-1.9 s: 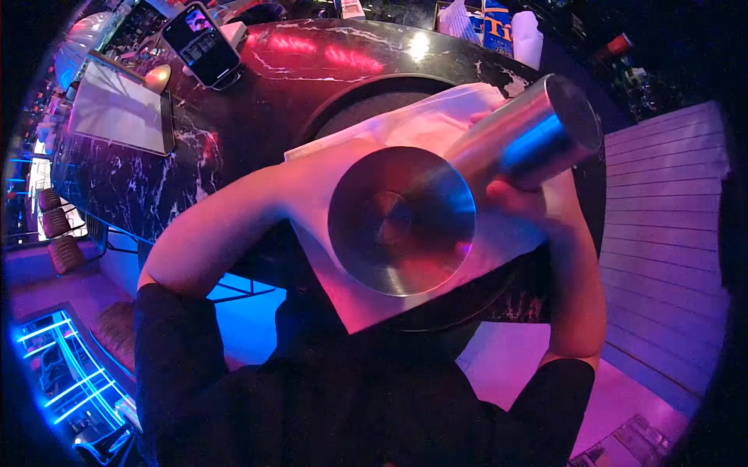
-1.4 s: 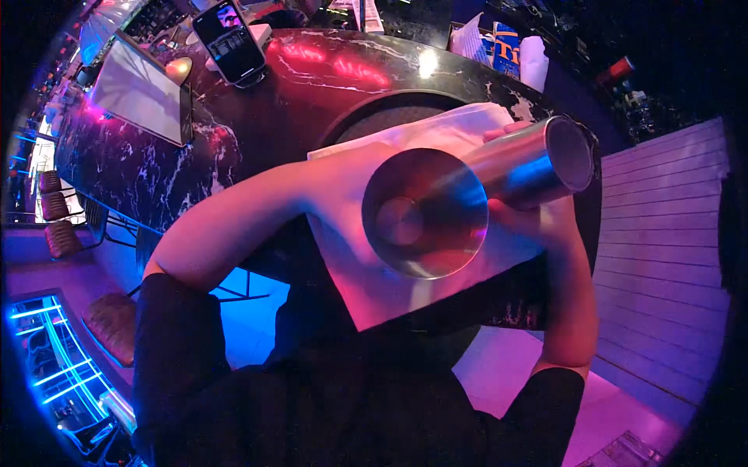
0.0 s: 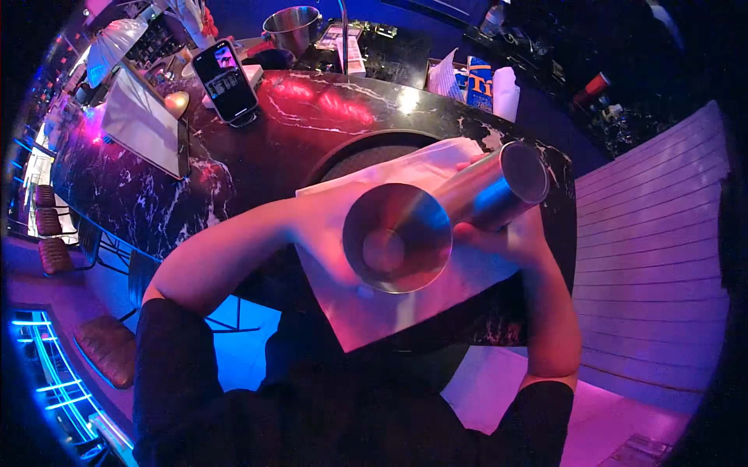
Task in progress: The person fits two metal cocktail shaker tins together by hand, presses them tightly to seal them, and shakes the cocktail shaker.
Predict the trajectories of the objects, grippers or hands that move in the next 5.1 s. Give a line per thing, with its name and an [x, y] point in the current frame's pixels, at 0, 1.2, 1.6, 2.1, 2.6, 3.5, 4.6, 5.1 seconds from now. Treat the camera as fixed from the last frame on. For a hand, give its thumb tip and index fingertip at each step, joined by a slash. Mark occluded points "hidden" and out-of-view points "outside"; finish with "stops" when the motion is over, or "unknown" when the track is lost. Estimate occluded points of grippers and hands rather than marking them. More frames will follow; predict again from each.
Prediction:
large steel shaker tin: [493, 189] [477, 136] [436, 162] [450, 192] [359, 202] hidden [393, 180] [306, 172]
small steel shaker tin: [396, 238] [401, 269] hidden hidden hidden hidden hidden hidden
left hand: [356, 293]/[425, 218] [364, 303]/[420, 184] [371, 296]/[422, 174] [378, 304]/[429, 194] [384, 300]/[431, 210] [381, 307]/[428, 216] [379, 295]/[420, 220] [386, 303]/[437, 207]
right hand: [457, 239]/[480, 160] [434, 209]/[424, 79] [398, 280]/[400, 109] [505, 230]/[469, 37] [382, 164]/[398, 131] [465, 152]/[474, 104] [452, 152]/[389, 106] [408, 177]/[373, 110]

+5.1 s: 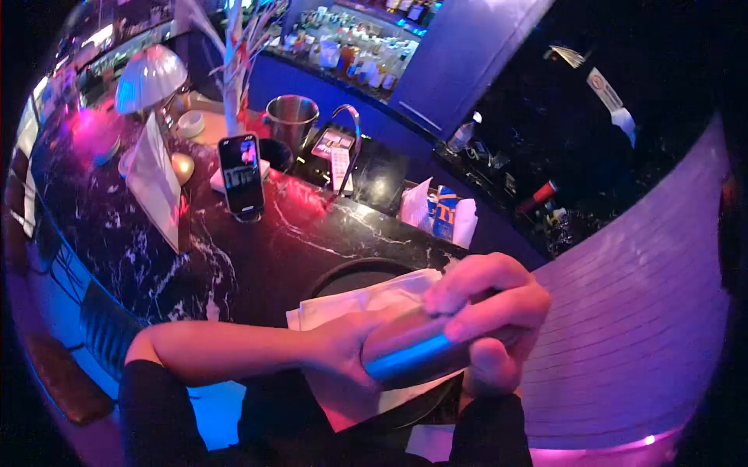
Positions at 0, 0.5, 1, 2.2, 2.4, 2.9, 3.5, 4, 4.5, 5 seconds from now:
large steel shaker tin: [421, 346] [400, 336] [431, 328] [476, 359] [463, 380] [488, 332] [455, 378] [423, 374] [426, 366] [452, 368]
left hand: [385, 394]/[421, 331] [389, 385]/[418, 329] [376, 389]/[411, 324] [398, 391]/[424, 358] [400, 395]/[429, 357] [395, 370]/[423, 332] [381, 388]/[409, 343] [380, 404]/[405, 356] [378, 398]/[409, 350] [366, 399]/[400, 353]
right hand: [466, 354]/[453, 326] [460, 339]/[449, 320] [482, 350]/[458, 325] [457, 344]/[459, 329] [456, 346]/[458, 331] [454, 328]/[470, 308] [468, 350]/[460, 325] [510, 375]/[475, 299] [509, 378]/[478, 304] [486, 342]/[464, 282]

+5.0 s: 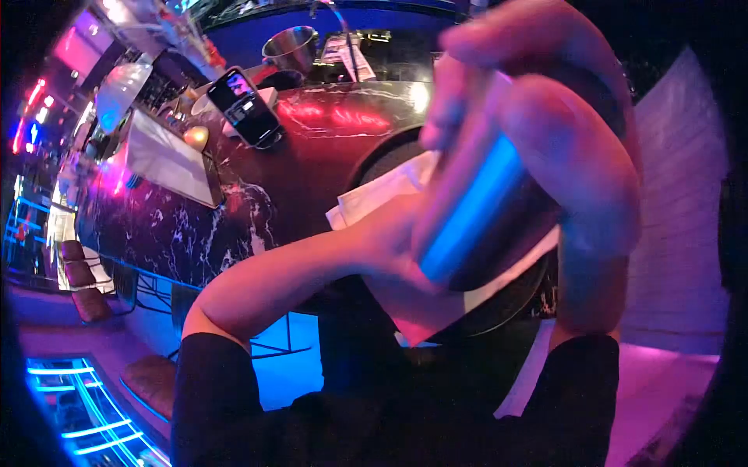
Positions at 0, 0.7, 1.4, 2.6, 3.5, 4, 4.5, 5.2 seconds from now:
large steel shaker tin: [497, 187] [530, 231] [494, 276] [516, 219] [519, 204] [514, 233] [507, 234] [499, 211]
left hand: [435, 297]/[467, 226] [422, 295]/[455, 226] [425, 300]/[457, 221] [431, 281]/[451, 212] [444, 296]/[471, 225] [438, 297]/[464, 232] [435, 300]/[465, 231] [438, 309]/[469, 208]
right hand: [531, 89]/[445, 24] [551, 172]/[509, 90] [562, 158]/[496, 75] [569, 89]/[476, 61] [560, 86]/[482, 30] [623, 227]/[519, 61] [550, 231]/[491, 86] [566, 92]/[465, 24]

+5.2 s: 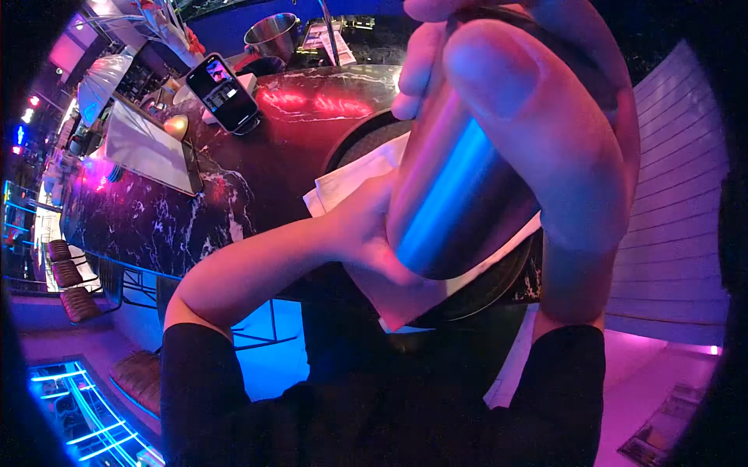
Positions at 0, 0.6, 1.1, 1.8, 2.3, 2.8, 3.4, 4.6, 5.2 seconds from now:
large steel shaker tin: [470, 175] [470, 148] [472, 128] [474, 134] [475, 134] [475, 135] [482, 138] [459, 110] [497, 92]
small steel shaker tin: hidden hidden [414, 245] [412, 247] [413, 249] [414, 249] [413, 251] [401, 223] [496, 218]
left hand: [416, 290]/[448, 188] [430, 276]/[455, 206] [425, 271]/[450, 200] [425, 275]/[447, 210] [427, 275]/[448, 210] [428, 274]/[449, 211] [423, 277]/[450, 209] [430, 269]/[449, 190] [423, 184]/[421, 164]
right hand: [534, 38]/outside outside outside outside [565, 2]/outside [556, 17]/outside [569, 26]/outside [442, 202]/[420, 112] [528, 85]/[485, 89]

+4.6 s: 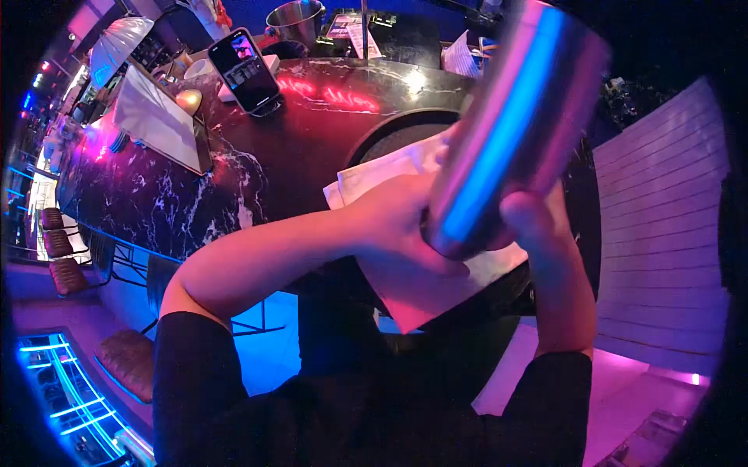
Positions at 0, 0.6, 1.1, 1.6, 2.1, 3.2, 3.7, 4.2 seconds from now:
large steel shaker tin: [517, 128] [533, 112] [556, 108] [528, 110] [514, 118] [498, 171] [501, 183] [468, 121]
small steel shaker tin: [428, 228] [517, 232] [537, 231] [518, 225] [511, 233] [600, 111] [600, 156] [571, 134]
left hand: [453, 276]/[478, 200] [454, 191]/[452, 171] [446, 217]/[451, 212] [434, 192]/[449, 186] [446, 185]/[446, 185] [462, 247]/[472, 179] [461, 252]/[471, 193] [407, 94]/[412, 96]
right hand: [495, 216]/[471, 122] [566, 111]/[521, 107] [594, 111]/[535, 117] [557, 106]/[502, 120] [540, 110]/[492, 126] [614, 152]/[550, 85] [649, 151]/[622, 111] [601, 131]/[580, 110]

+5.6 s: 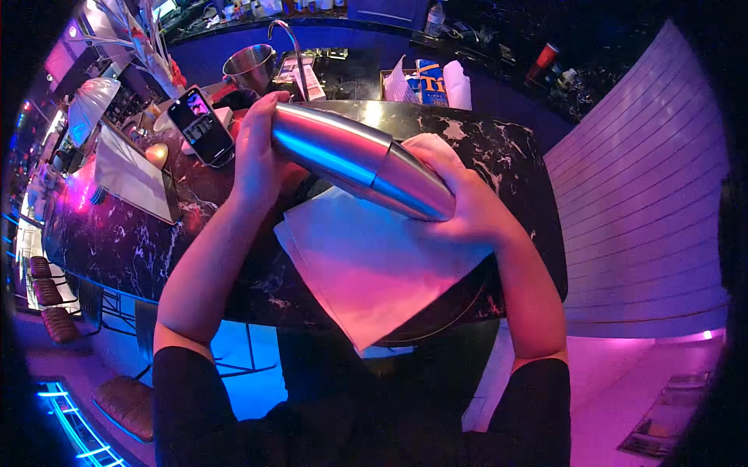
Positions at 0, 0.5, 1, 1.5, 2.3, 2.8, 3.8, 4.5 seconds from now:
large steel shaker tin: [331, 145] [318, 150] [321, 172] [323, 174] [316, 174] [314, 177] [307, 168] [305, 167]
small steel shaker tin: [415, 188] [411, 206] [427, 212] [431, 216] [420, 216] [421, 220] hidden hidden
left hand: [267, 102]/[283, 95] [293, 133]/[333, 113] [328, 195]/[325, 121] [331, 206]/[329, 122] [314, 202]/[339, 124] [295, 199]/[337, 119] [339, 256]/[374, 155] [308, 291]/[378, 162]
right hand: [422, 228]/[408, 152] [412, 247]/[395, 170] [402, 245]/[388, 177] [400, 250]/[390, 183] [392, 251]/[386, 182] [391, 259]/[384, 185] [391, 275]/[386, 163] [390, 300]/[363, 189]

